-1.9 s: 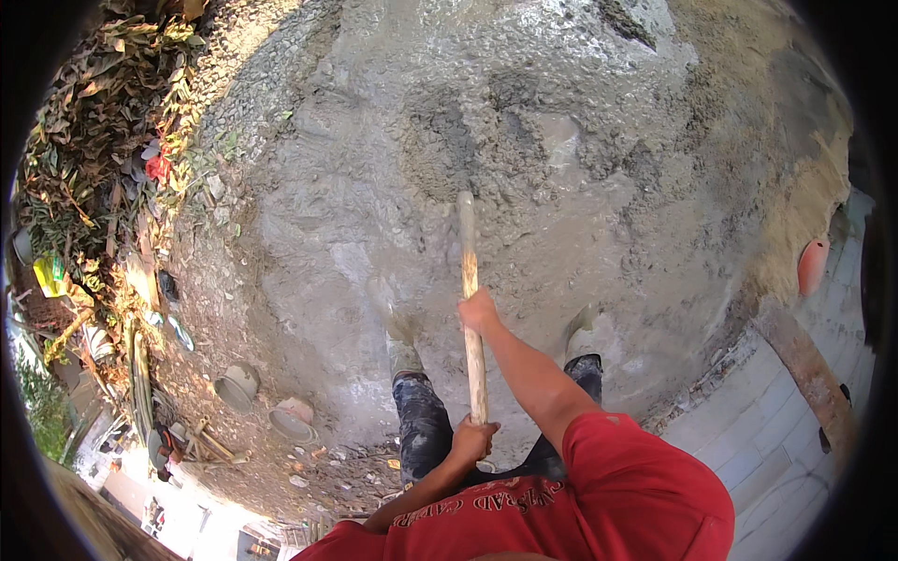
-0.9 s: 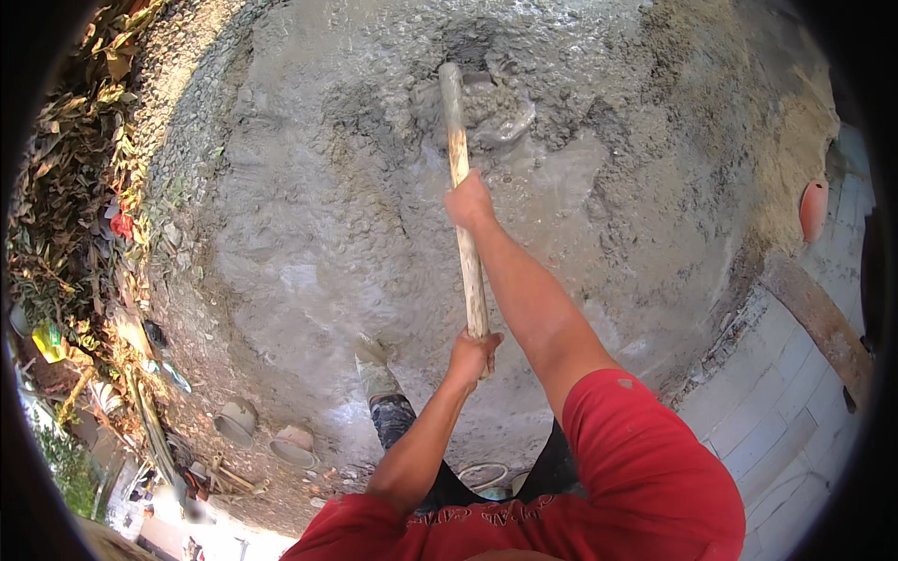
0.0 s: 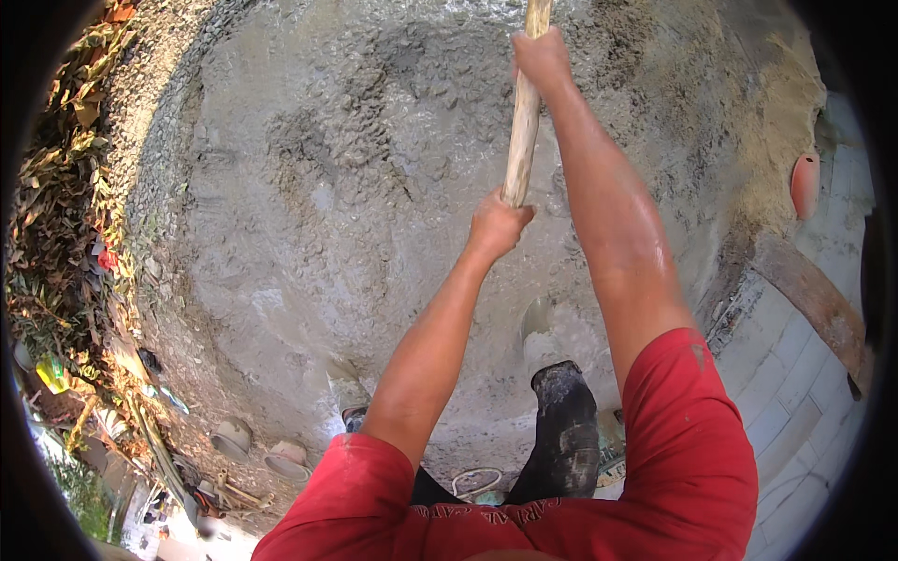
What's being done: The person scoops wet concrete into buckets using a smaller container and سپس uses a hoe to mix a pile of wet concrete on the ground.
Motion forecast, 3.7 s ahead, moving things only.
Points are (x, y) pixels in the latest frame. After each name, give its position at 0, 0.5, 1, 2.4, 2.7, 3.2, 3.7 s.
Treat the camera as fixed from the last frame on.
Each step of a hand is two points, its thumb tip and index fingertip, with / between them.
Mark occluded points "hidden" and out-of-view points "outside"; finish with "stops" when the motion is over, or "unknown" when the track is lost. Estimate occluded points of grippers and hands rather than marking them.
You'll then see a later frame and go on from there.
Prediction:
hoe with pale wooden handle: (536, 21) (455, 258) (621, 312) hidden outside outside (404, 101)
left hand: (534, 222)/(519, 218) (489, 423)/(479, 428) (482, 468)/(479, 449) unknown
right hand: (519, 56)/(534, 59) (451, 288)/(468, 275) (574, 336)/(578, 335) unknown

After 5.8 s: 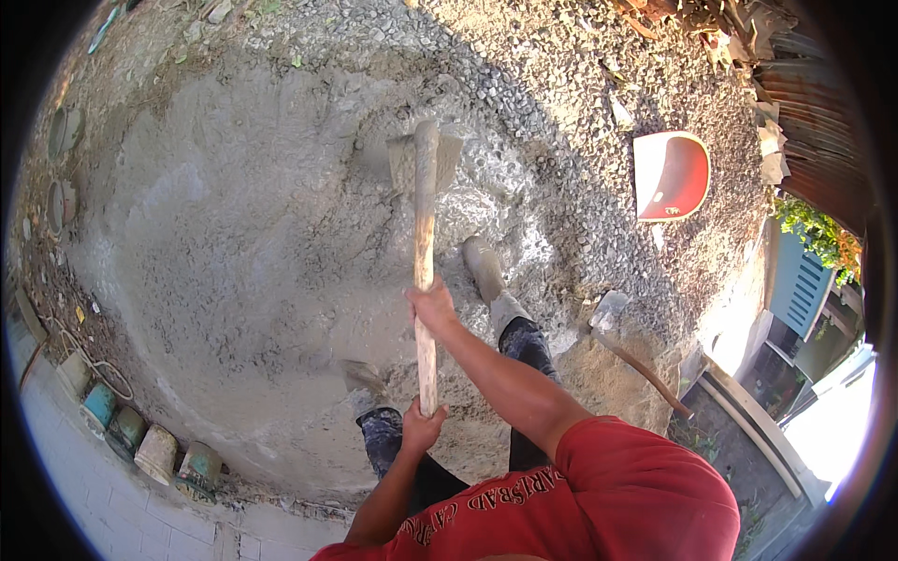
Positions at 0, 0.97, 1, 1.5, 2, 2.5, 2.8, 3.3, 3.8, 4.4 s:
hoe with pale wooden handle: (424, 245) (384, 276) (373, 285) (283, 442) (533, 241) (424, 318) (323, 390) (326, 288) (345, 55) (251, 295)
left hand: (447, 414)/(434, 410) (389, 404)/(382, 405) (378, 412)/(371, 412) (327, 551)/(321, 546) (523, 338)/(519, 330) (426, 426)/(423, 419) (344, 496)/(340, 490) (377, 434)/(373, 420) (370, 173)/(366, 179) (273, 413)/(272, 410)
right hand: (406, 289)/(416, 286) (379, 294)/(396, 287) (369, 303)/(385, 295) (283, 460)/(289, 454) (523, 221)/(527, 230) (425, 324)/(432, 323) (325, 396)/(329, 400) (321, 313)/(334, 305) (361, 77)/(379, 71) (268, 304)/(278, 296)

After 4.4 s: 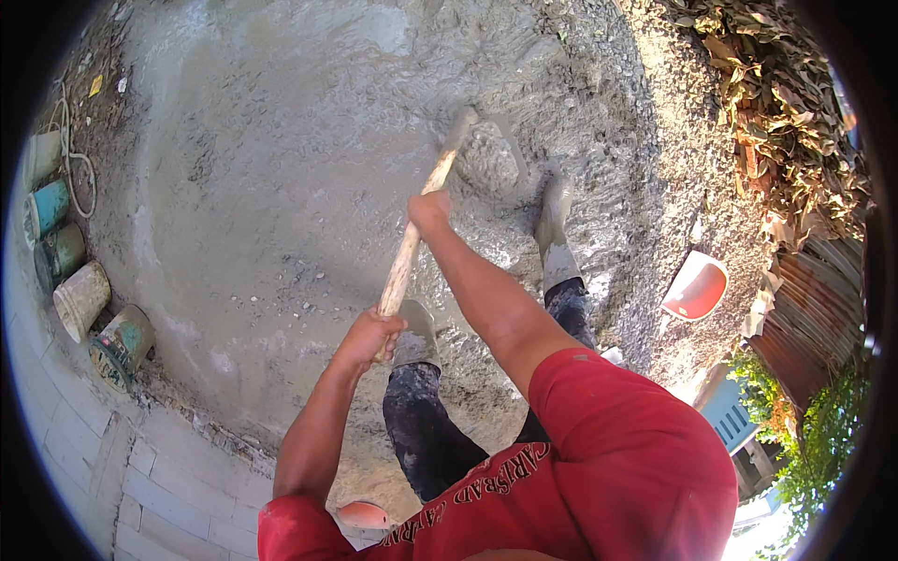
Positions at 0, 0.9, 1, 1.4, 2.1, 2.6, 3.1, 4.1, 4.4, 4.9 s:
hoe with pale wooden handle: (435, 182) (673, 164) (671, 165) (562, 192) (354, 334) (590, 228) (398, 328) (549, 58) (402, 140) (359, 300)
left hand: (404, 326)/(396, 322) (648, 252)/(640, 247) (646, 245)/(639, 241) (531, 307)/(522, 302) (362, 493)/(350, 474) (553, 327)/(548, 319) (391, 483)/(383, 468) (535, 154)/(525, 153) (394, 275)/(390, 272) (393, 470)/(378, 455)
right hand: (417, 202)/(426, 201) (653, 167)/(655, 176) (650, 167)/(650, 175) (541, 208)/(550, 208) (338, 351)/(349, 343) (565, 230)/(565, 236) (379, 345)/(386, 344) (530, 79)/(536, 88) (393, 156)/(403, 159) (347, 321)/(354, 322)

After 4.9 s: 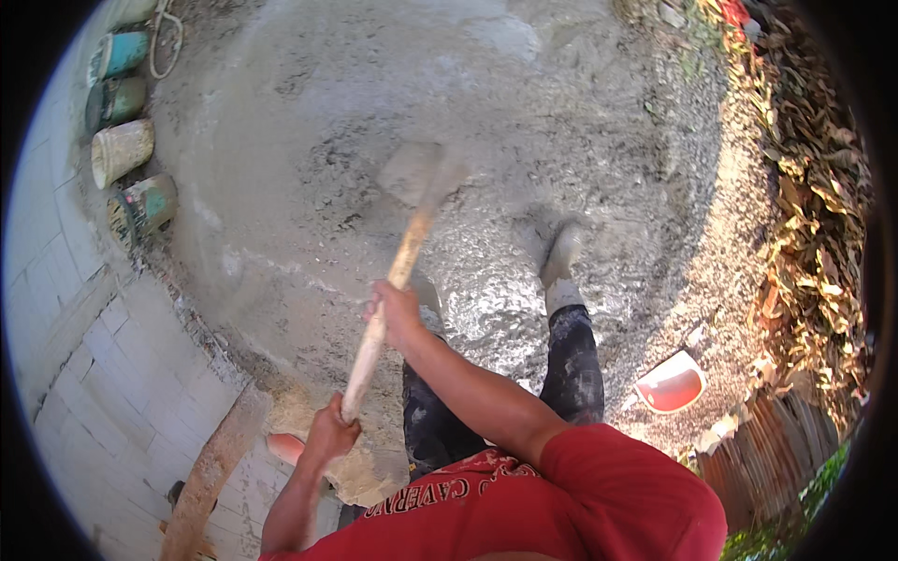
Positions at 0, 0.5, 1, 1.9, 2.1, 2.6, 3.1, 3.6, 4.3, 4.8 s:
hoe with pale wooden handle: (401, 266) (634, 184) (455, 207) (632, 298) (621, 370) (687, 249) (715, 133) (727, 245) (564, 354) (546, 481)
left hand: (363, 418)/(355, 399) (594, 276)/(591, 268) (423, 329)/(423, 321) (320, 420)/(322, 425) (285, 369)/(292, 368) (442, 386)/(440, 382) (615, 410)/(611, 404) (670, 409)/(665, 403) (632, 446)/(635, 437) (551, 484)/(555, 472)
right hand: (382, 278)/(387, 281) (617, 184)/(618, 192) (447, 215)/(451, 217) (612, 350)/(626, 352) (633, 403)/(635, 405) (718, 293)/(725, 296) (747, 169)/(763, 164) (744, 256)/(753, 247) (590, 348)/(598, 338) (578, 481)/(554, 466)

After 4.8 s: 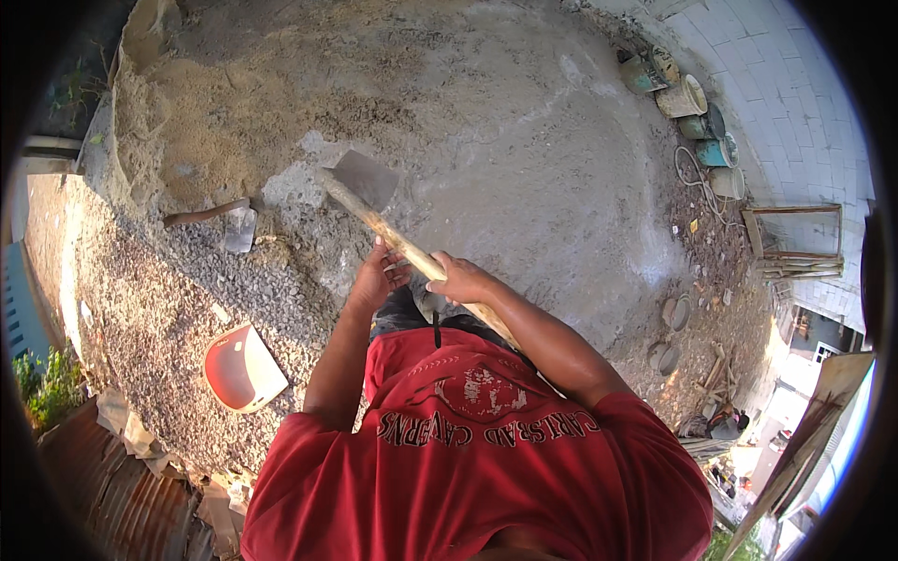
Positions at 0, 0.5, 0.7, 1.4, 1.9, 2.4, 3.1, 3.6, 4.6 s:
hoe with pale wooden handle: (393, 238) (305, 243) (329, 224) (507, 198) (320, 200) (415, 164) (382, 175) (371, 133) (397, 131)
left hand: (381, 243)/(390, 249) (313, 240)/(316, 244) (335, 226)/(336, 228) (523, 193)/(523, 195) (316, 199)/(315, 204) (425, 173)/(416, 178) (403, 174)/(395, 180) (382, 137)/(383, 139) (416, 131)/(408, 135)
right hand: (436, 287)/(442, 260) (371, 270)/(375, 267) (398, 245)/(399, 240) (590, 218)/(590, 207) (365, 237)/(368, 239) (474, 200)/(476, 203) (452, 232)/(453, 229) (419, 167)/(421, 169) (453, 187)/(453, 184)

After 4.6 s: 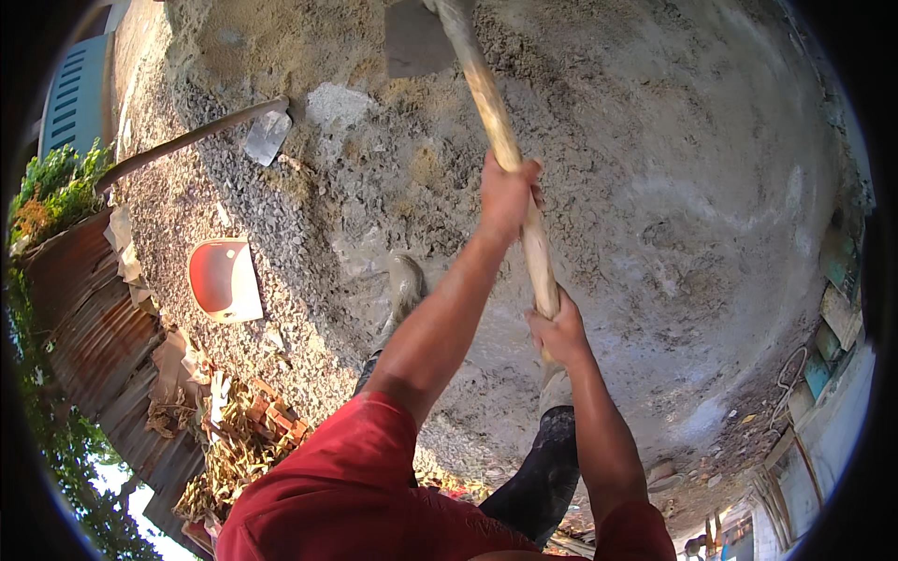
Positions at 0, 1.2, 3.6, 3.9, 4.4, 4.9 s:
hoe with pale wooden handle: (501, 137) (632, 272) (615, 379) (664, 409) (289, 294) (414, 391)
left hand: (538, 161)/(520, 156) (655, 332)/(642, 324) (640, 382)/(632, 390) (674, 430)/(668, 431) (294, 322)/(286, 324) (317, 421)/(306, 422)
right hand: (528, 314)/(535, 301) (607, 451)/(620, 428) (630, 497)/(641, 481) (625, 534)/(639, 518) (589, 518)/(590, 512) (411, 513)/(410, 510)

